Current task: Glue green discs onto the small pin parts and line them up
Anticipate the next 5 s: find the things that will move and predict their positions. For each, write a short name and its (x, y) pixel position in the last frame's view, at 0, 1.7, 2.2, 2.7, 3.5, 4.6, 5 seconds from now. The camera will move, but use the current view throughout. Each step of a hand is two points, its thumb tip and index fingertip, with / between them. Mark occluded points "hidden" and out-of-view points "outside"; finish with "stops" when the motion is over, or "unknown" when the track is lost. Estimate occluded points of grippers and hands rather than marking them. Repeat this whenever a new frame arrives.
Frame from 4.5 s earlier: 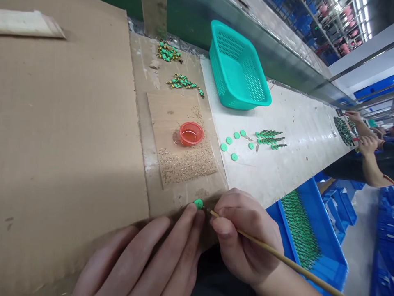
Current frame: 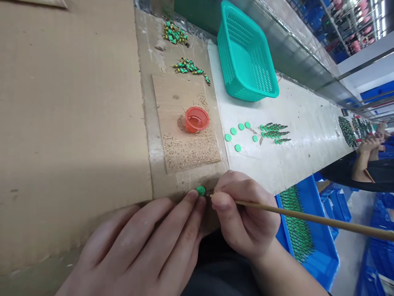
thin wooden glue brush: (295, 215) (255, 58) (240, 67) (366, 119) (300, 211) (297, 202) (294, 206)
right hand: (218, 196)/(220, 218) (198, 78)/(218, 113) (193, 84)/(216, 116) (241, 132)/(244, 156) (218, 197)/(219, 215) (218, 191)/(222, 206) (216, 193)/(220, 209)

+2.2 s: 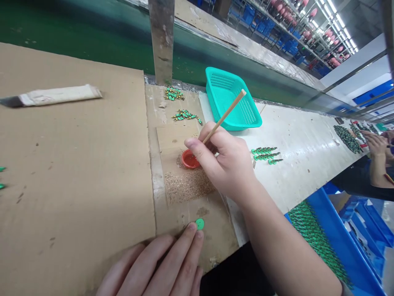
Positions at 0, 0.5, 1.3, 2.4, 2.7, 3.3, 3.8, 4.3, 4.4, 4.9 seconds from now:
thin wooden glue brush: (219, 124) (300, 169) (279, 242) (278, 233) (277, 236) (283, 215) (246, 258) (237, 274) (246, 276) (293, 294)
green disc: hidden (200, 222) (203, 219) (203, 219) (203, 220) (200, 217) (197, 226) (204, 229) stops
right hand: (186, 140)/(206, 159) (221, 178)/(227, 195) (212, 231)/(215, 249) (213, 225)/(218, 239) (211, 227)/(216, 243) (245, 213)/(242, 228) (220, 239)/(206, 242) (212, 260)/(211, 258) (215, 266)/(214, 259) (268, 290)/(258, 278)

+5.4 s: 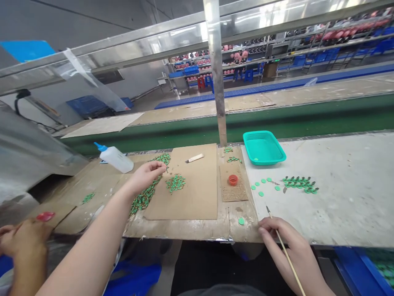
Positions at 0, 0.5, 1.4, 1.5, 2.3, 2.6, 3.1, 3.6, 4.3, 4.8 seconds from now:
thin wooden glue brush: (285, 251) (279, 249) (271, 229) (276, 215) (271, 210) (278, 215) (264, 212) (254, 213) (268, 208) (260, 208)
green and gold pin part: (167, 169) (241, 226) (240, 214) (242, 214) (244, 215) (246, 217) stops
left hand: (170, 164)/(167, 165) (234, 221)/(236, 226) (238, 214)/(237, 214) (239, 213)/(240, 214) (241, 217)/(244, 217) (244, 218)/(246, 219) (246, 217)/(245, 216) (245, 216)/(246, 218) (245, 220)/(247, 218) (245, 218)/(242, 221)
right hand: (261, 227)/(260, 231) (245, 230)/(247, 238) (273, 224)/(258, 207) (274, 214)/(266, 208) (267, 217)/(265, 220) (261, 218)/(262, 224) (249, 213)/(252, 224) (245, 214)/(245, 220) (253, 213)/(255, 221) (249, 212)/(248, 217)

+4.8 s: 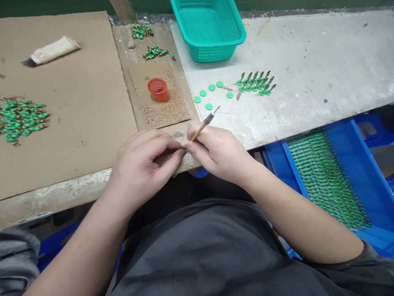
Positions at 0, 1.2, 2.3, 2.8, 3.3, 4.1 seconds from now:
thin wooden glue brush: (200, 130) (243, 139) (287, 156) (293, 152) (279, 156) (234, 97)
green disc: (184, 149) (193, 161) (262, 85) hidden hidden hidden
green and gold pin part: (183, 149) (186, 148) (262, 80) hidden hidden hidden
green disc: (230, 95) (230, 95) (230, 95) (230, 95) (211, 111) (171, 142)
left hand: (181, 149)/(178, 154) (184, 134)/(183, 153) (263, 78)/(257, 85) (226, 80)/(220, 85) (207, 116)/(206, 127) (166, 162)/(175, 152)
right hand: (182, 140)/(184, 146) (223, 141)/(222, 151) (275, 155)/(271, 166) (283, 153)/(274, 160) (273, 165)/(274, 133) (217, 80)/(210, 105)

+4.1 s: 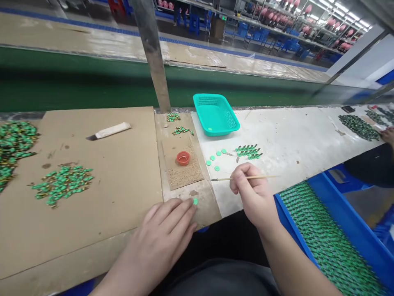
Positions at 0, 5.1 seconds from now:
thin wooden glue brush: (245, 178) (225, 182)
right hand: (235, 169)/(228, 178) (200, 184)/(198, 190)

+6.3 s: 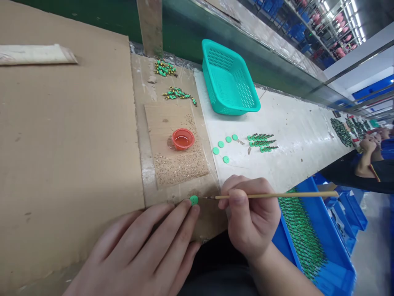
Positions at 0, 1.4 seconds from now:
thin wooden glue brush: (272, 196) (280, 237)
right hand: (233, 193)/(231, 205) (217, 214)/(216, 227)

